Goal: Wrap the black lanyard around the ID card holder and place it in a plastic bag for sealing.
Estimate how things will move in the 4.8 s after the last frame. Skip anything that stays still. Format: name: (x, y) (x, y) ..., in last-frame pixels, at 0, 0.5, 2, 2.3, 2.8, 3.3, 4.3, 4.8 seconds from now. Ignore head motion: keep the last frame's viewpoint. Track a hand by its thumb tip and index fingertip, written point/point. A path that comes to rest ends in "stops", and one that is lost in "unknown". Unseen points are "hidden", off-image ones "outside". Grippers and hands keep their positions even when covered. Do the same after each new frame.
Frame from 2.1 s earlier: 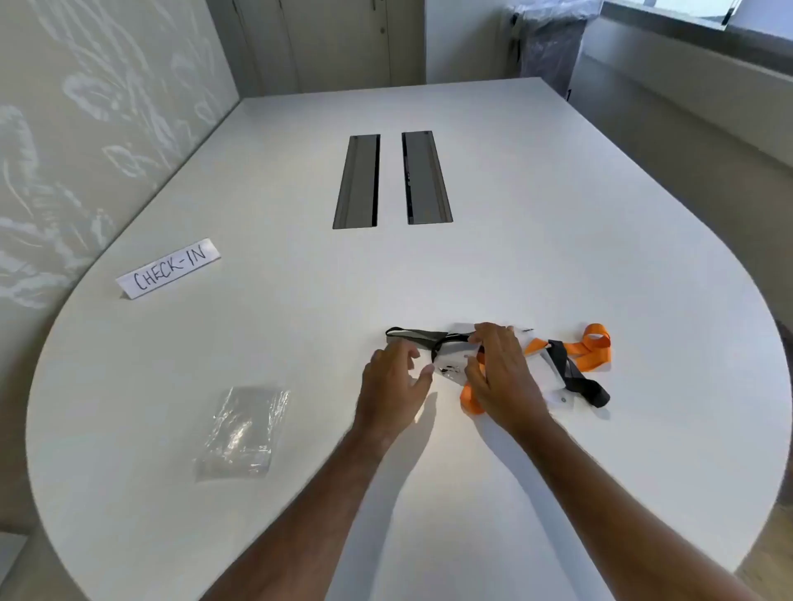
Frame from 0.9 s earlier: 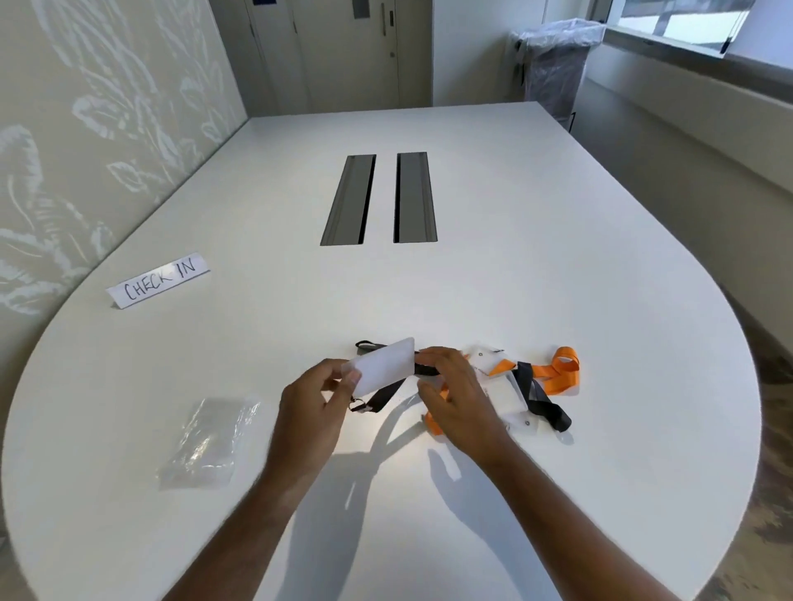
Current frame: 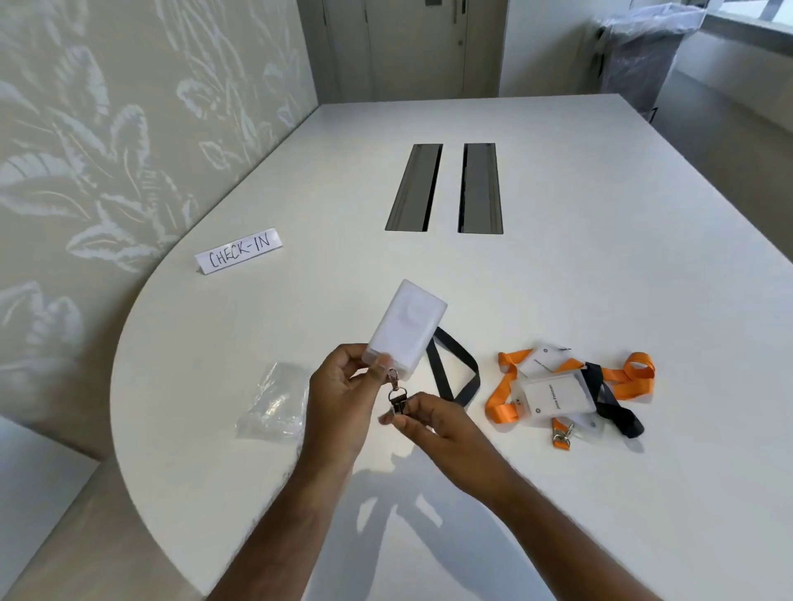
ID card holder with black lanyard: (405, 330) (396, 350) (365, 317) (385, 342) (412, 371) (397, 324) (401, 336) (414, 364)
left hand: (383, 353)/(378, 355) (370, 364)/(373, 354) (333, 334)/(338, 321) (357, 344)/(361, 335) (374, 363)/(382, 355) (345, 329)/(353, 316) (368, 337)/(376, 327) (376, 359)/(385, 341)
right hand: (398, 414)/(393, 419) (426, 367)/(415, 400) (406, 392)/(403, 391) (421, 348)/(414, 355) (434, 296)/(409, 303) (423, 376)/(400, 374) (422, 306)/(398, 309) (438, 329)/(418, 326)

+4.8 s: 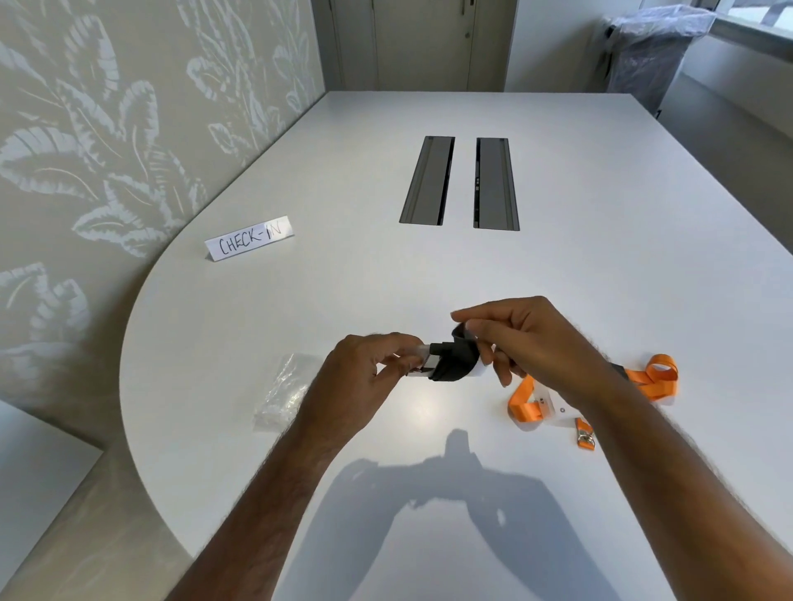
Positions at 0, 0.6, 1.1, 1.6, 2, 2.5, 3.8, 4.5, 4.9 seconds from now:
ID card holder with black lanyard: (451, 361) (448, 342) (438, 324) (436, 319) (434, 313) (443, 341) (422, 406) (404, 397) (430, 395)
clear plastic bag: (286, 392) (286, 392) (286, 392) (286, 392) (286, 392) (286, 392) (296, 402) (349, 364) (390, 333)
left hand: (414, 354)/(423, 336) (400, 341)/(409, 329) (392, 334)/(399, 319) (393, 336)/(399, 321) (398, 339)/(401, 326) (416, 382)/(419, 375) (275, 412)/(284, 410) (347, 364)/(333, 374) (392, 360)/(385, 372)
right hand: (476, 325)/(455, 322) (493, 314)/(451, 333) (476, 353)/(451, 335) (467, 347)/(460, 346) (460, 345)/(453, 330) (460, 352)/(457, 338) (443, 409)/(436, 390) (421, 399)/(424, 392) (446, 396)/(448, 392)

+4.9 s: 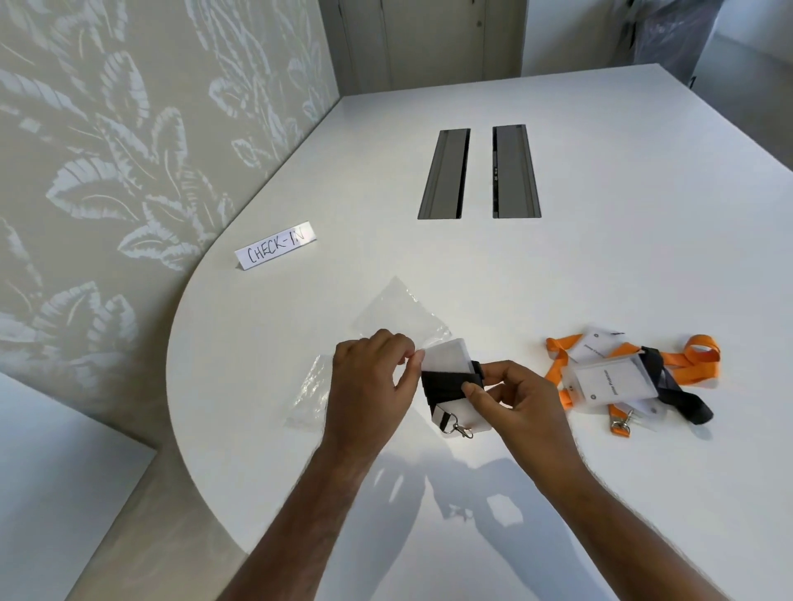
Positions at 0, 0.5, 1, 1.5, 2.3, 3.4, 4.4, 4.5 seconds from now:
ID card holder with black lanyard: (452, 385) (466, 376) (468, 367) (468, 369) (465, 350) (453, 378) (448, 408) (451, 410)
clear plastic bag: (403, 322) (431, 317) (433, 324) (431, 332) (437, 330) (451, 382) (448, 412) (450, 415)
left hand: (413, 352)/(407, 364) (444, 361)/(437, 373) (456, 367)/(451, 376) (458, 365)/(455, 369) (462, 368)/(453, 378) (480, 397)/(451, 379) (483, 426)/(465, 392) (484, 434)/(467, 393)
right hand: (468, 386)/(470, 381) (477, 377)/(477, 363) (481, 369)/(483, 353) (473, 372)/(478, 362) (485, 359)/(506, 344) (466, 376)/(485, 368) (453, 392)/(462, 386) (451, 394)/(464, 389)

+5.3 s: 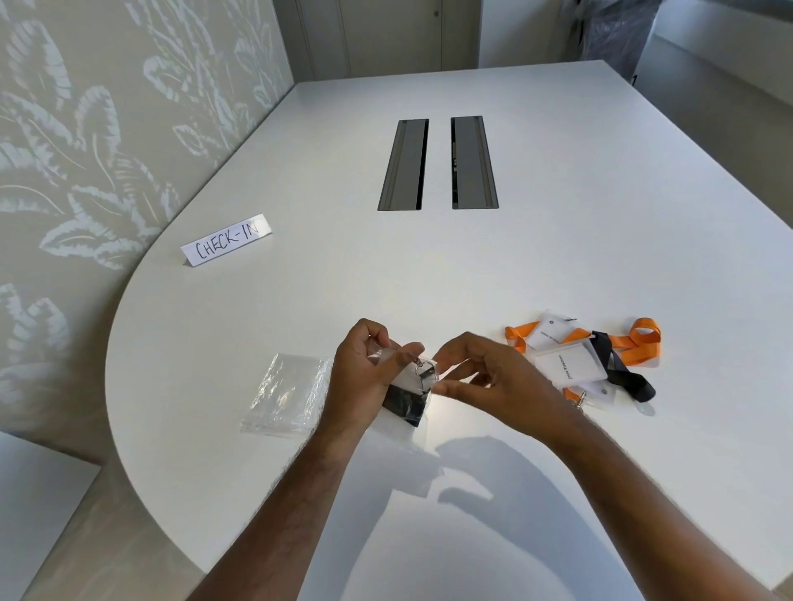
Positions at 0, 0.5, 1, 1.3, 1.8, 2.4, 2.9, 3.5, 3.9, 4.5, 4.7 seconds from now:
ID card holder with black lanyard: (405, 399) (408, 407) (423, 400) (421, 403) (422, 402) (426, 394) (423, 397) (433, 389) (435, 389) (411, 429) (401, 436)
clear plastic bag: (401, 403) (404, 408) (423, 397) (421, 399) (423, 400) (427, 390) (425, 394) (435, 387) (436, 387) (413, 429) (403, 439)
left hand: (420, 344)/(388, 345) (420, 346)/(403, 348) (424, 361)/(412, 359) (425, 365)/(417, 346) (422, 369)/(418, 364) (419, 366)/(416, 363) (414, 368)/(410, 365) (406, 365)/(408, 364) (407, 362)/(403, 366) (401, 388)/(399, 386) (394, 390)/(392, 389)
right hand: (433, 384)/(437, 365) (438, 380)/(442, 378) (457, 364)/(460, 366) (451, 371)/(459, 367) (455, 374)/(456, 377) (454, 363)/(457, 370) (462, 371)/(462, 377) (468, 360)/(468, 368) (470, 359)/(470, 368) (436, 392)/(441, 400) (427, 395)/(430, 402)

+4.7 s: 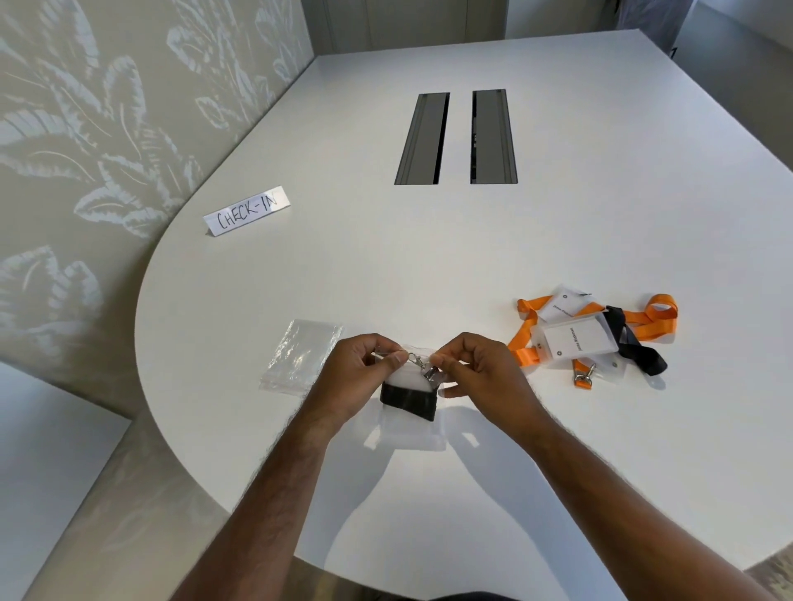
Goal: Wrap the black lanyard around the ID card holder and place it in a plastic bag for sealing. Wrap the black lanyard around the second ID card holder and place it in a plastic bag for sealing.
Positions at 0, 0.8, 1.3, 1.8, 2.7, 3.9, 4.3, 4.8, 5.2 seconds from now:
ID card holder with black lanyard: (410, 399) (345, 419) (348, 416) (392, 406) stops
clear plastic bag: (411, 399) (365, 416) (366, 417) (362, 399) stops
printed ID card holder with black lanyard: (577, 338) (577, 338) (577, 338) (577, 338) (585, 329) (500, 294) (480, 286) (472, 258) (493, 266)
left hand: (404, 352)/(402, 351) (368, 378)/(361, 364) (367, 369)/(356, 352) (472, 338)/(469, 326) (568, 357)/(552, 310) (491, 296)/(482, 286) (468, 291)/(461, 285) (466, 272)/(454, 265) (487, 281)/(470, 281)
right hand: (436, 358)/(438, 365) (403, 397)/(403, 385) (404, 387)/(407, 371) (493, 352)/(496, 342) (627, 341)/(628, 333) (541, 329)/(538, 338) (551, 320)/(544, 334) (501, 330)/(493, 342) (500, 285)/(479, 307)

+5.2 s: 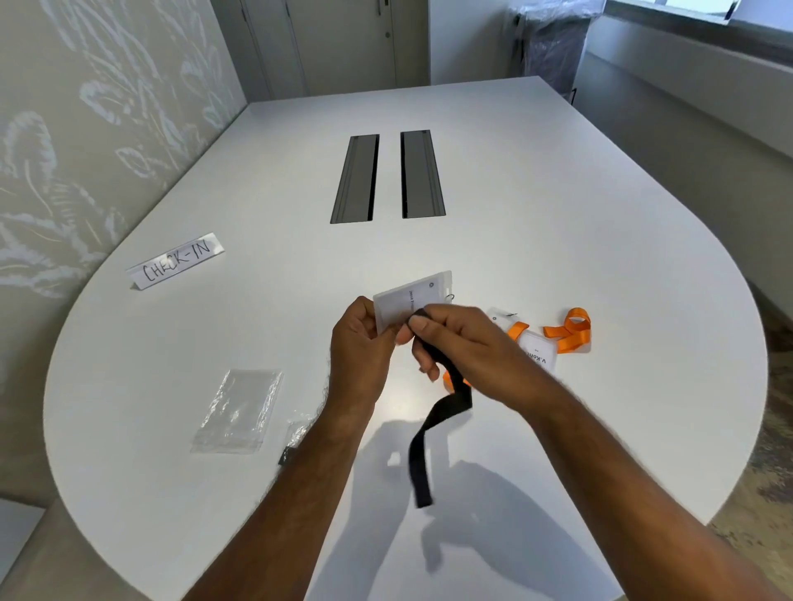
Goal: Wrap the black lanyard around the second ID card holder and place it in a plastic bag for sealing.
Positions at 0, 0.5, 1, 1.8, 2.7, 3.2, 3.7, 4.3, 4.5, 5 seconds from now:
printed ID card holder with black lanyard: (413, 301) (417, 327) (436, 358) (389, 297) (382, 293) (413, 322) (431, 339) (406, 310) (403, 306) (406, 296)
left hand: (409, 316)/(395, 316) (410, 330)/(389, 339) (421, 362)/(412, 349) (378, 310)/(371, 289) (380, 305)/(366, 307) (404, 334)/(393, 329) (408, 344)/(408, 340) (386, 322)/(391, 321) (385, 319)/(390, 312) (388, 308)/(395, 304)
right hand: (417, 320)/(401, 343) (442, 271)/(408, 267) (459, 261)/(431, 234) (436, 334)/(426, 336) (419, 316)/(402, 337) (431, 251)/(410, 250) (433, 265)/(410, 278) (440, 306)/(408, 305) (439, 311)/(412, 304) (420, 329)/(413, 331)

